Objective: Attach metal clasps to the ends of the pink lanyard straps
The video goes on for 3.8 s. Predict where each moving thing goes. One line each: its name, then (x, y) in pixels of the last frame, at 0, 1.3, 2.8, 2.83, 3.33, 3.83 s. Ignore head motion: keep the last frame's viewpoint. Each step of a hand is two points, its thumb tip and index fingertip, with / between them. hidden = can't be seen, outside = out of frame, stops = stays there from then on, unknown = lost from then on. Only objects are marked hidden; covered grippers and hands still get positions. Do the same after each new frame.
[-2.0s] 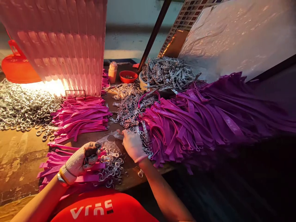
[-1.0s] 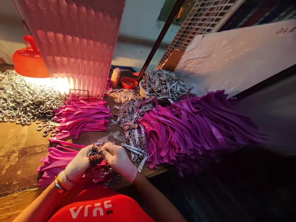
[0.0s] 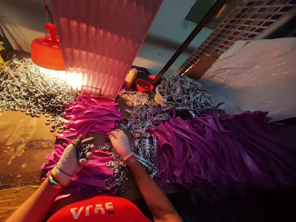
pink lanyard strap: hidden (83, 190) (97, 195) (96, 194) (97, 198) (86, 159)
handful of metal clasps: (84, 152) (61, 168) hidden hidden hidden hidden
metal clasp with ring: (109, 134) outside hidden hidden hidden hidden
left hand: (84, 138)/(91, 139) (66, 158)/(73, 152) (98, 176)/(96, 182) (98, 177)/(96, 183) (100, 179)/(95, 188) (66, 153)/(71, 150)
right hand: (110, 135)/(109, 137) outside (96, 177)/(96, 163) (96, 179)/(96, 163) (99, 181)/(103, 178) (99, 182)/(110, 174)

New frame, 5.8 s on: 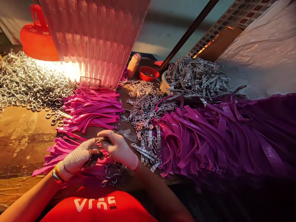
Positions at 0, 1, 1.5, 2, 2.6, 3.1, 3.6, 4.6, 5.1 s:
pink lanyard strap: hidden hidden hidden (94, 124) (79, 171) (81, 189) (94, 176) (89, 151) hidden
handful of metal clasps: (92, 159) (95, 149) (96, 145) (73, 121) (62, 146) (75, 173) (71, 167) (64, 156) (91, 158)
metal clasp with ring: (100, 140) (107, 156) (107, 134) (103, 127) (87, 215) hidden hidden hidden hidden
left hand: (104, 148)/(105, 145) (110, 158)/(103, 163) (104, 136)/(103, 140) (79, 116)/(80, 115) (69, 138)/(71, 138) (87, 155)/(85, 166) (96, 157)/(94, 163) (76, 145)/(77, 143) (100, 146)/(101, 149)
right hand: (102, 142)/(97, 136) (110, 157)/(111, 162) (108, 135)/(108, 139) (104, 124)/(102, 131) (88, 214)/outside (95, 155)/(92, 154) (98, 159)/(96, 147) (110, 153)/(116, 146) (138, 121)/(136, 121)

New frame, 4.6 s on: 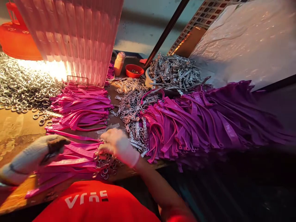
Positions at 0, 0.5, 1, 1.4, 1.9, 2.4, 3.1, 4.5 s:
pink lanyard strap: hidden hidden hidden hidden hidden (86, 131) (82, 155) (87, 175)
handful of metal clasps: (53, 152) (80, 152) (78, 159) (76, 165) (82, 166) (89, 154) (72, 157) hidden
metal clasp with ring: hidden hidden hidden (90, 149) (91, 153) (92, 159) (94, 169) hidden
left hand: (64, 141)/(66, 140) (89, 140)/(90, 142) unknown
right hand: (99, 146)/(106, 140) (125, 115)/(124, 115) (88, 154)/(83, 154) (91, 149)/(92, 141) (93, 154)/(95, 160) (100, 134)/(101, 135) (94, 163)/(95, 170) (90, 156)/(87, 149)

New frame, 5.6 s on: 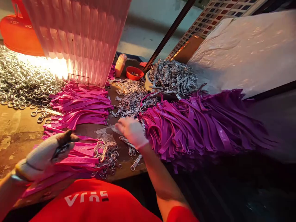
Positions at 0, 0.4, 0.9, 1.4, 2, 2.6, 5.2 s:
handful of metal clasps: (62, 149) (81, 151) (80, 158) (84, 161) (86, 136) (86, 140) hidden
metal clasp with ring: hidden hidden (93, 145) (94, 153) (102, 124) (100, 132) hidden
left hand: (72, 135)/(77, 139) (89, 139)/(94, 140) (90, 144)/(87, 152) (95, 153)/(93, 156) (93, 127)/(95, 128) (96, 130)/(96, 136) unknown
right hand: (115, 127)/(120, 127) (129, 119)/(129, 118) (100, 146)/(92, 139) (94, 153)/(97, 158) (102, 122)/(102, 125) (103, 132)/(99, 129) (113, 117)/(111, 117)

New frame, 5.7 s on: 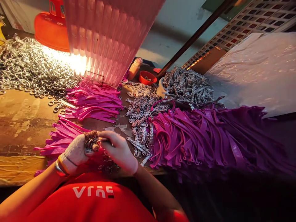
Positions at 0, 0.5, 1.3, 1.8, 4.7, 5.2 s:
handful of metal clasps: (91, 144) (87, 151) (95, 137) hidden hidden hidden
metal clasp with ring: (99, 140) (101, 142) (107, 130) (122, 123) hidden hidden
left hand: (98, 135)/(100, 138) (98, 139)/(93, 147) (105, 127)/(101, 134) (113, 123)/(115, 121) (85, 122)/(86, 129) unknown
right hand: (102, 142)/(97, 137) (101, 144)/(97, 136) (109, 131)/(108, 137) (124, 123)/(122, 125) unknown

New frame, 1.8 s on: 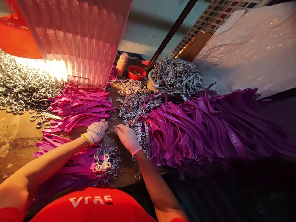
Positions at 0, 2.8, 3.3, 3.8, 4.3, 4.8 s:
handful of metal clasps: hidden hidden hidden (71, 156) (74, 162) (74, 168)
left hand: (105, 130)/(107, 127) (70, 138)/(72, 146) unknown

